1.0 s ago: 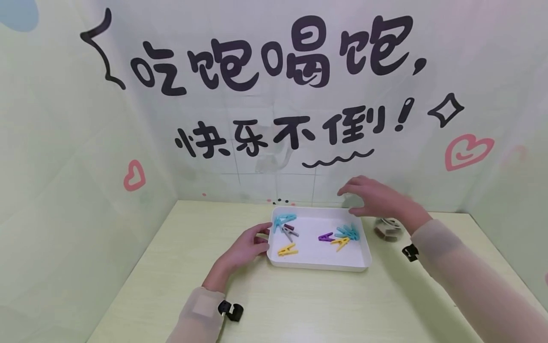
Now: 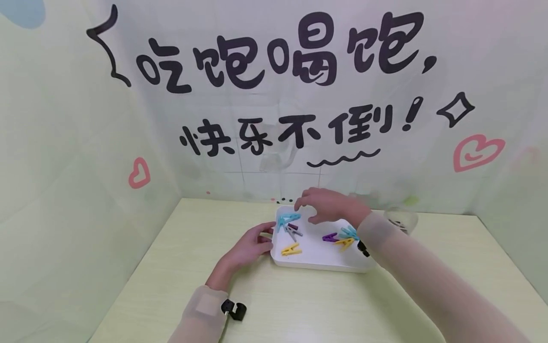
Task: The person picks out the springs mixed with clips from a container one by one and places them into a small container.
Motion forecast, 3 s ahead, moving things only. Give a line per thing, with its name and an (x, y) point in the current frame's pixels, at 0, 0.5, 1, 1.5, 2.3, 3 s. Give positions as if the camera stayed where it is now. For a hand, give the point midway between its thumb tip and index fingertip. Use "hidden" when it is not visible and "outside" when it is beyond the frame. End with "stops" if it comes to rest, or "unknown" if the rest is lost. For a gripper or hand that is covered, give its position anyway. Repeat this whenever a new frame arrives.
small dark brown spring: (293, 227) (293, 227) (295, 227) (302, 225) (327, 218) (358, 211)
right hand: (294, 218) (286, 228) (286, 231) (294, 228) (318, 221) (349, 213)

